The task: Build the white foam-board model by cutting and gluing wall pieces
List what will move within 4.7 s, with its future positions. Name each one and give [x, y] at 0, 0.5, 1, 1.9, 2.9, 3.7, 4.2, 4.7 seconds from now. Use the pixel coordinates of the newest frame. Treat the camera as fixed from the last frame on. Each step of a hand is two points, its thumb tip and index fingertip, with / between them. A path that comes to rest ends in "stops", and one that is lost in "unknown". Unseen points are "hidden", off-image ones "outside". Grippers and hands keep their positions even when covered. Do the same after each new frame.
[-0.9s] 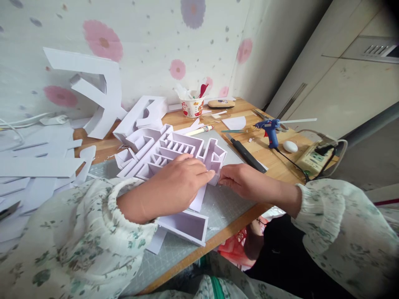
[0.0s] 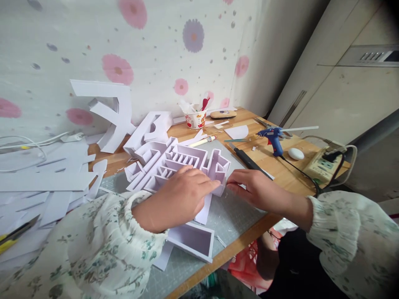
left hand: [205, 194]/[221, 187] [205, 195]/[221, 192] [199, 188]/[220, 178] [193, 196]/[201, 194] [203, 195]/[214, 191] [201, 195]/[214, 191] [198, 194]/[210, 184] [196, 196]/[208, 187]
right hand: [228, 186]/[227, 192] [226, 185]/[227, 193] [236, 184]/[237, 189] [234, 222]/[218, 204] [225, 185]/[221, 189] [226, 188]/[221, 190] [239, 218]/[225, 209] [257, 297]/[231, 281]

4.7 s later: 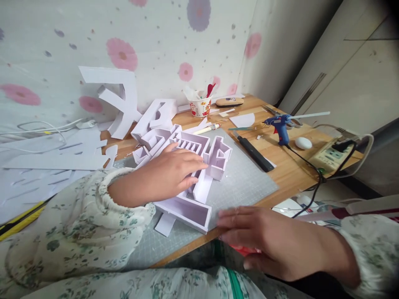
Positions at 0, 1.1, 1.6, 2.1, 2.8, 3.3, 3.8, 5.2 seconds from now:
left hand: [195, 177]/[207, 170] [186, 184]/[194, 180] [185, 182]/[195, 174] [188, 181]/[196, 174] unknown
right hand: [244, 260]/[223, 247] [235, 207]/[224, 193] [231, 193]/[222, 179] [245, 248]/[235, 243] [238, 243]/[237, 242] [235, 184]/[232, 182] [221, 181]/[226, 185] [247, 166]/[243, 166]

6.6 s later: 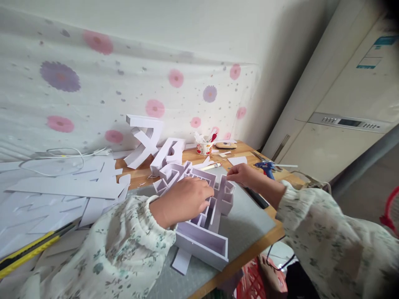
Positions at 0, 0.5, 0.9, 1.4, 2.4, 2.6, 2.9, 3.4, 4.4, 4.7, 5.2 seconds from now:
left hand: [207, 202]/[209, 200] [212, 207]/[215, 205] [203, 203]/[207, 202] [204, 204]/[208, 201] [202, 196]/[207, 193] [205, 197]/[210, 196] [202, 206]/[207, 204] [194, 209]/[200, 209] [204, 227]/[213, 227] [206, 232]/[213, 233] [207, 235]/[213, 235]
right hand: [223, 178]/[228, 182] [326, 280]/[348, 287] [229, 184]/[228, 181] [219, 183]/[220, 179] unknown

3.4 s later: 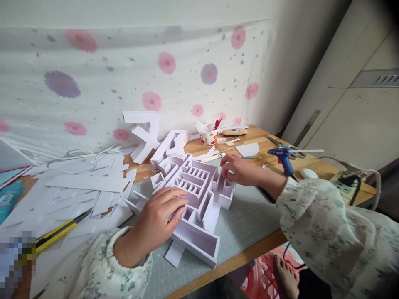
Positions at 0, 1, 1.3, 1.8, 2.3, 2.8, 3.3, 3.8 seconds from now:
left hand: [182, 206]/[190, 205] [189, 225]/[199, 226] [192, 230]/[200, 232] [193, 233]/[201, 233] [190, 227]/[199, 227] [192, 228]/[198, 227] [192, 227]/[197, 228] [187, 224]/[194, 226]
right hand: [228, 176]/[224, 180] [212, 185]/[209, 188] [213, 184]/[210, 188] [211, 180]/[211, 185] [219, 209]/[216, 215] [193, 193]/[195, 196] [191, 190]/[192, 192] [252, 273]/[268, 267]

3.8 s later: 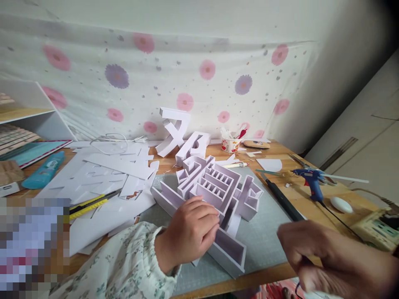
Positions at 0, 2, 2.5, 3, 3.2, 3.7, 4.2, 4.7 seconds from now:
white foam-board model with compartments: [211, 190] [212, 199] [213, 199] [211, 198] [209, 194] [211, 197] [208, 192] [208, 189]
left hand: [215, 223]/[221, 226] [168, 185]/[168, 179] [158, 183]/[159, 184] [160, 187]/[157, 195] [159, 186]/[157, 194] [158, 188]/[156, 196] [156, 187]/[156, 193] [155, 184]/[155, 189]
right hand: [299, 288]/[310, 288] [259, 219]/[261, 191] [261, 225]/[264, 191] [258, 219]/[258, 193] [257, 217]/[256, 194] [255, 217]/[254, 193] [249, 207]/[248, 186] [279, 208]/[275, 197]

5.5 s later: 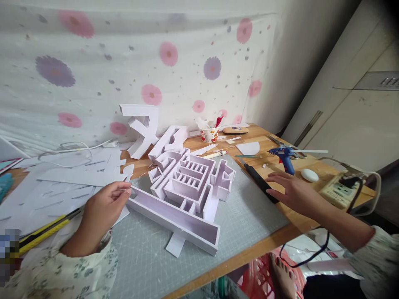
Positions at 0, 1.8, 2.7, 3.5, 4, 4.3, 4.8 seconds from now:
blue hot glue gun: [284, 155] [284, 155] [257, 140] [160, 162] stops
left hand: [130, 191]/[131, 187] [154, 170]/[160, 167] [154, 171]/[154, 176] [158, 169]/[159, 169] stops
right hand: [269, 188]/[266, 182] [284, 178]/[287, 182] [247, 147]/[245, 150] [167, 173]/[170, 171] [167, 171]/[171, 171] [168, 172]/[172, 172] [169, 174]/[173, 172]

